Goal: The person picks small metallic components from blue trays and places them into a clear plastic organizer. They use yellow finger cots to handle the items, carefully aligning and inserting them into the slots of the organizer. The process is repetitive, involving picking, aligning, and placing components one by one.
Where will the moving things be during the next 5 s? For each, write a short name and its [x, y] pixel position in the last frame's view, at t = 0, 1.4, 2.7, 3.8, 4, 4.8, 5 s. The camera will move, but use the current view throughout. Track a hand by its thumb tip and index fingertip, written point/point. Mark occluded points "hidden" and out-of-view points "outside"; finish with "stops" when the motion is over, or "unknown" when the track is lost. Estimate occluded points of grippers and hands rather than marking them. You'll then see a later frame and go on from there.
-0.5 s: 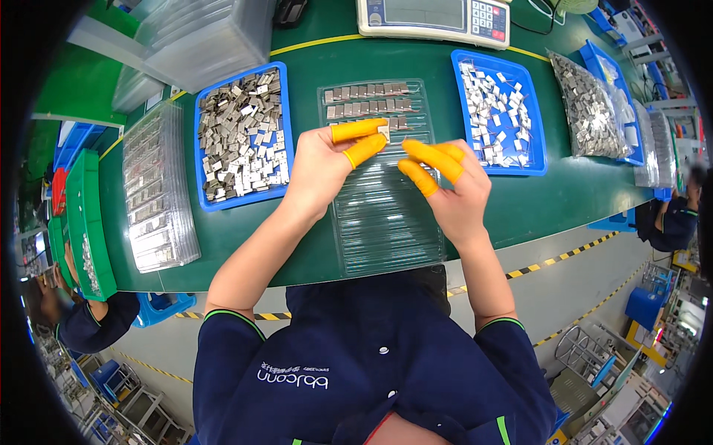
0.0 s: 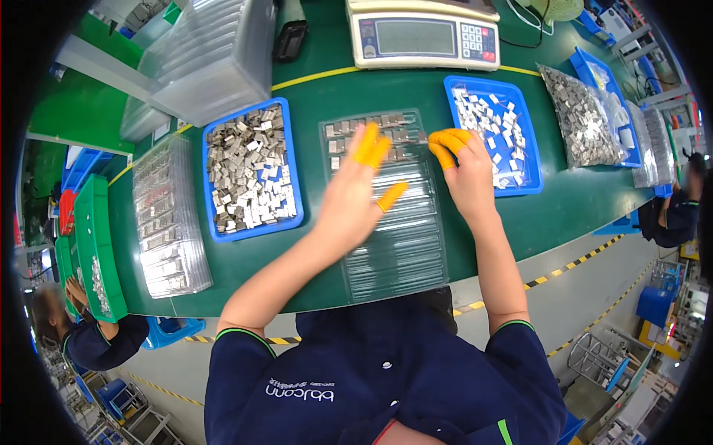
left hand: [403, 185]/[388, 140] [409, 202]/[407, 163] [413, 197]/[417, 155] [420, 185]/[414, 140] [418, 182]/[409, 137] [281, 137]/[270, 128] [279, 142]/[274, 132]
right hand: [438, 151]/[439, 140] [434, 157]/[433, 136] [485, 142]/[486, 129] [474, 143]/[476, 133] [476, 145]/[480, 134] [484, 140]/[486, 128] [484, 141]/[488, 127]

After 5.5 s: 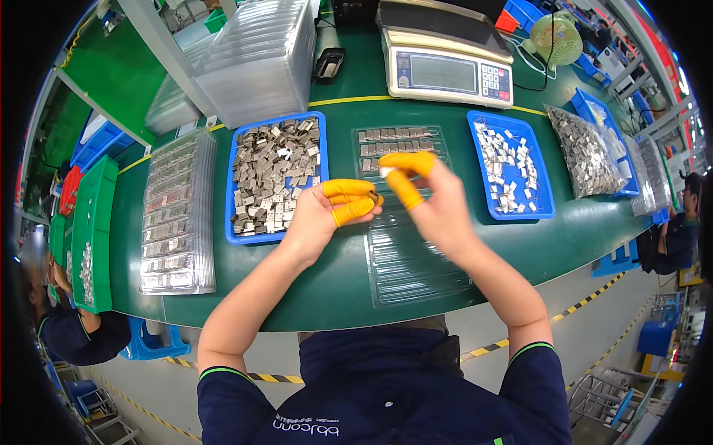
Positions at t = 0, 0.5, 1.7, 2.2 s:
small silver metal shell: [374, 198] hidden [384, 228] [378, 179]
small white connector insert: [385, 171] hidden [389, 226] [381, 178]
left hand: [365, 201]/[369, 187] [369, 223]/[370, 204] [370, 227]/[373, 215] [355, 197]/[359, 182]
right hand: [395, 183]/[392, 164] [379, 215]/[372, 196] [389, 231]/[382, 212] [392, 184]/[390, 174]

